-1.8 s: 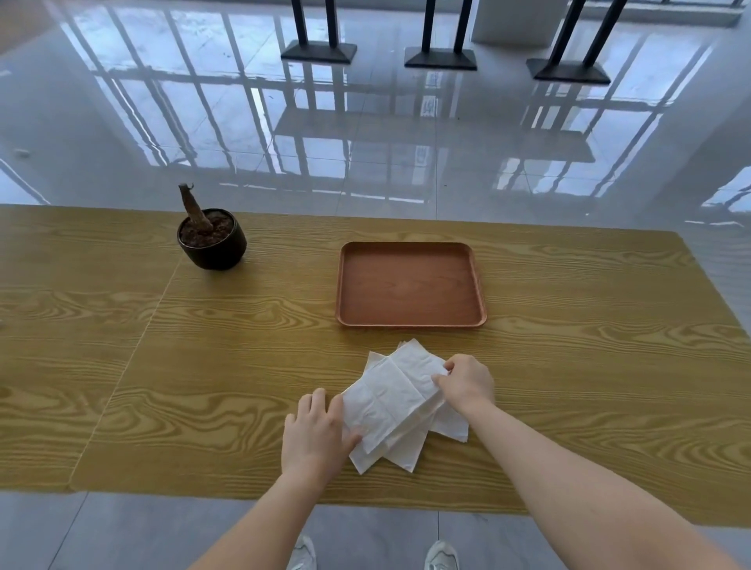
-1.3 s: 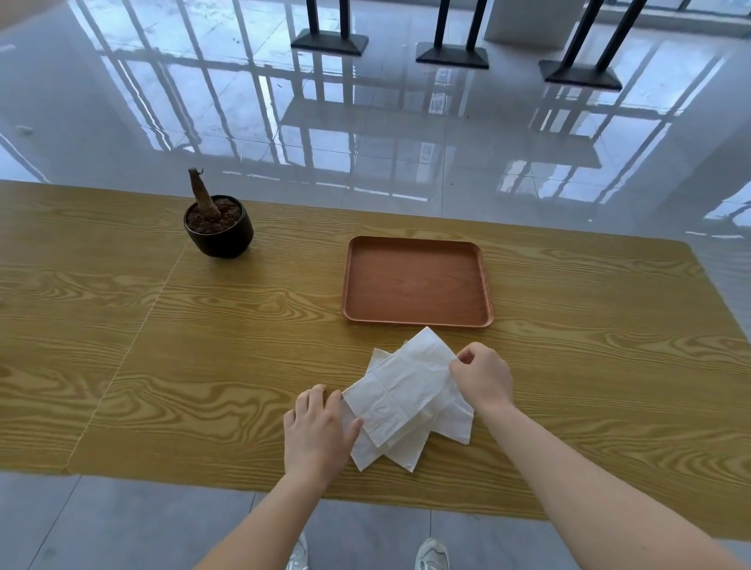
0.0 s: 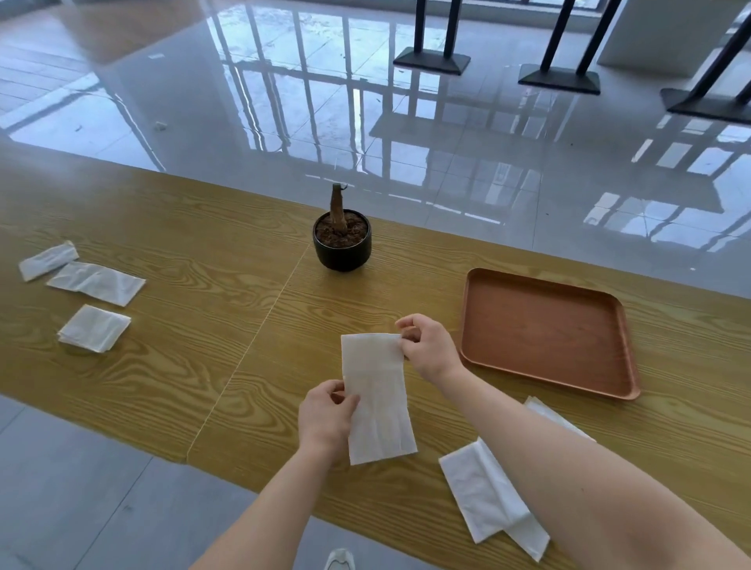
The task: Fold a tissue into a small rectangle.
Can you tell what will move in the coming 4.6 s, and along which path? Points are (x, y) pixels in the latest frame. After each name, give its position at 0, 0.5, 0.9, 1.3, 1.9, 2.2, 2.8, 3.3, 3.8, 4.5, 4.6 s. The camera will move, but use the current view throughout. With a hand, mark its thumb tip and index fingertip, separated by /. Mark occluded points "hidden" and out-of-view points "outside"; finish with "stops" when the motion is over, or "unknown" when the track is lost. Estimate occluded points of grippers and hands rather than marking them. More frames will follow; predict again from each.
white paper tissue: (378, 397) (373, 394) (373, 397) (373, 401) (375, 405) (380, 402) (377, 398) (378, 400) (386, 397) (397, 398) (398, 399)
left hand: (357, 390)/(354, 385) (357, 465)/(357, 438) (353, 458)/(351, 457) (351, 456)/(356, 458) (374, 443)/(374, 442) (361, 422)/(361, 436) (359, 406)/(351, 392) (357, 413)/(351, 397) (374, 455)/(372, 428) (375, 449)/(376, 425) (378, 446)/(376, 425)
right hand: (400, 340)/(396, 325) (406, 444)/(401, 422) (410, 462)/(408, 441) (404, 457)/(402, 424) (412, 446)/(408, 442) (406, 413)/(405, 413) (405, 399)/(405, 384) (405, 399)/(409, 379) (411, 452)/(405, 435) (423, 445)/(417, 438) (422, 442)/(417, 441)

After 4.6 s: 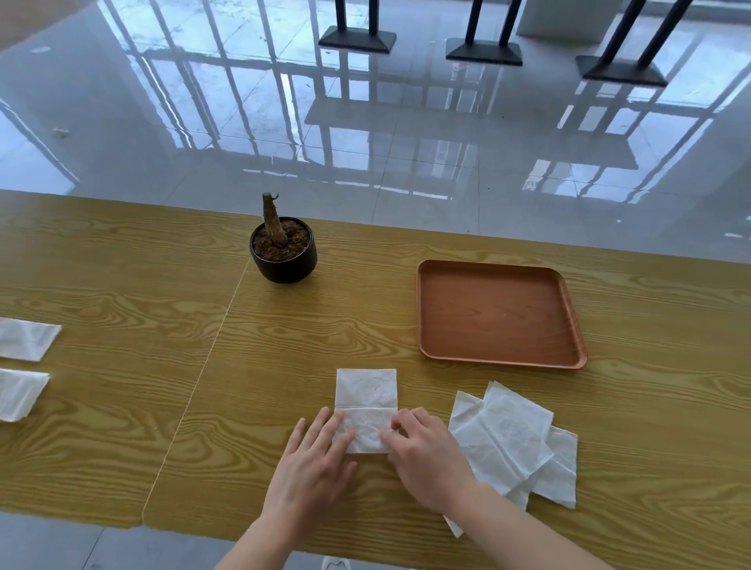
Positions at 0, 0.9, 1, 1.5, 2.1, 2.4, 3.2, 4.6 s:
white paper tissue: (366, 410) (368, 415) (368, 415) (368, 426) (367, 429) (365, 430) (367, 427) (381, 381)
left hand: (351, 464)/(348, 440) (354, 393)/(347, 366) (351, 391)/(348, 366) (346, 407)/(354, 403) (335, 452)/(336, 450) (347, 452)/(341, 450) (343, 488)/(350, 457) (362, 415)/(361, 414)
right hand: (395, 451)/(391, 449) (391, 386)/(387, 378) (393, 387)/(387, 380) (387, 413)/(381, 406) (383, 448)/(382, 439) (388, 449)/(385, 453) (397, 436)/(393, 428) (392, 391)/(399, 378)

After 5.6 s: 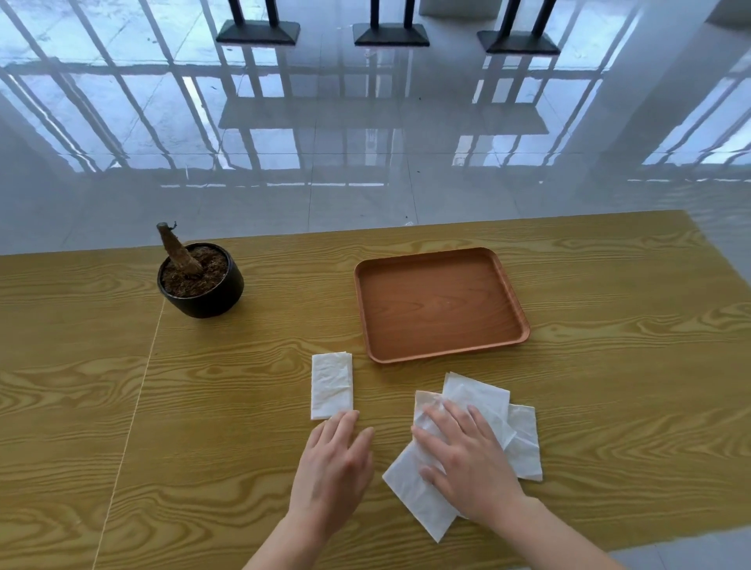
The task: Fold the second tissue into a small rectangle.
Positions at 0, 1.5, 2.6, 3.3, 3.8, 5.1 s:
white paper tissue: (452, 452) (541, 446) (415, 449) (434, 467) (433, 474) (437, 490)
white paper tissue: (481, 402) (586, 431) stops
white paper tissue: (518, 444) (627, 447) stops
left hand: (364, 459)/(365, 438) (395, 458)/(380, 429) (359, 465)/(343, 444) (381, 426)/(380, 405) outside/(443, 518) (433, 567)/(430, 561)
right hand: (422, 470)/(417, 432) (538, 419)/(541, 421) (467, 442)/(460, 415) (490, 505)/(484, 491) (491, 533)/(484, 514) (492, 553)/(495, 554)

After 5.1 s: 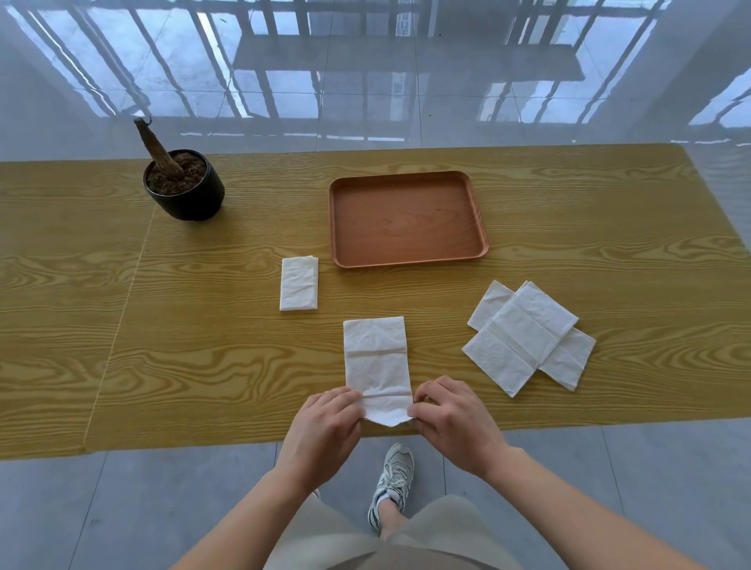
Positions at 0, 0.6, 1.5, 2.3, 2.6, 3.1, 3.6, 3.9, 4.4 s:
white paper tissue: (378, 370) (376, 358) (373, 355) (373, 356) (373, 358) (374, 354) (374, 358) (375, 364) (374, 366)
left hand: (360, 419)/(362, 418) (355, 382)/(358, 382) (347, 380)/(346, 360) (356, 343)/(338, 306) (356, 346)/(345, 315) (354, 340)/(344, 308) (351, 333)/(349, 330) (352, 355)/(351, 352) (342, 381)/(351, 376)
right hand: (414, 417)/(417, 418) (407, 370)/(407, 375) (402, 357)/(407, 352) (398, 323)/(399, 303) (395, 324)/(396, 316) (397, 320)/(396, 314) (401, 331)/(397, 328) (402, 339)/(400, 339) (401, 353)/(401, 353)

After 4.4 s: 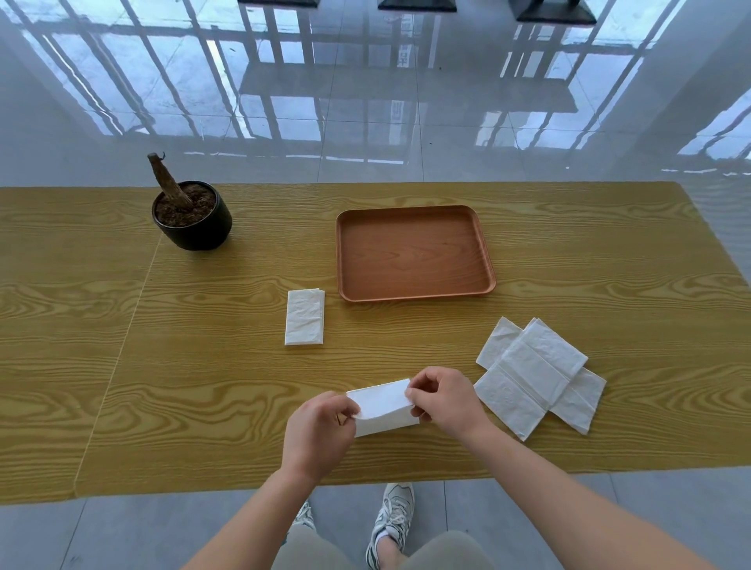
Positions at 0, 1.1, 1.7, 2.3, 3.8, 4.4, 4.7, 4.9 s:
white paper tissue: (383, 407) (385, 411) (384, 406) (365, 353) (303, 315) stops
left hand: (349, 422)/(358, 417) (364, 434)/(355, 400) (363, 414)/(346, 385) (360, 378)/(358, 383) (288, 326)/(289, 331) stops
right hand: (410, 394)/(411, 393) (403, 395)/(403, 377) (410, 395)/(407, 398) (383, 373)/(385, 371) (314, 326)/(318, 327) stops

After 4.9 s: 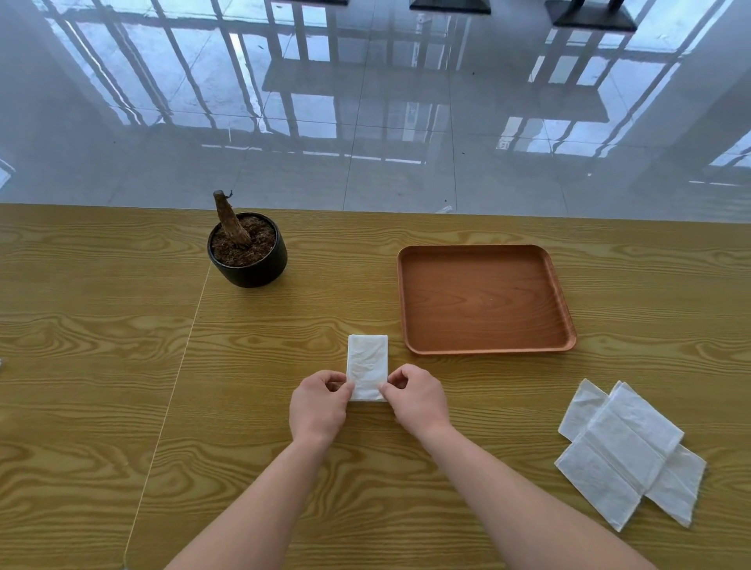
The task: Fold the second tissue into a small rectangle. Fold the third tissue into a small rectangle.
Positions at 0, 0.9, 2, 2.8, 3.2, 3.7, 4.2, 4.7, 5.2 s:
white paper tissue: (620, 452) (620, 452) (616, 447) (458, 453) (442, 452) (475, 459) (474, 458) (472, 476) (476, 490)
left hand: (352, 380)/(348, 380) (480, 422)/(476, 404) (573, 452)/(575, 450) (400, 434)/(411, 417) (392, 460)/(392, 427) (480, 517)/(475, 484) (495, 551)/(481, 506) outside/(464, 561) (471, 569)/(465, 569)
right hand: (380, 382)/(387, 384) (564, 428)/(564, 429) (665, 485)/(665, 472) (542, 462)/(541, 446) (504, 491)/(512, 491) (517, 510)/(523, 495) (531, 553)/(527, 523) outside/(519, 529) (523, 568)/(529, 566)

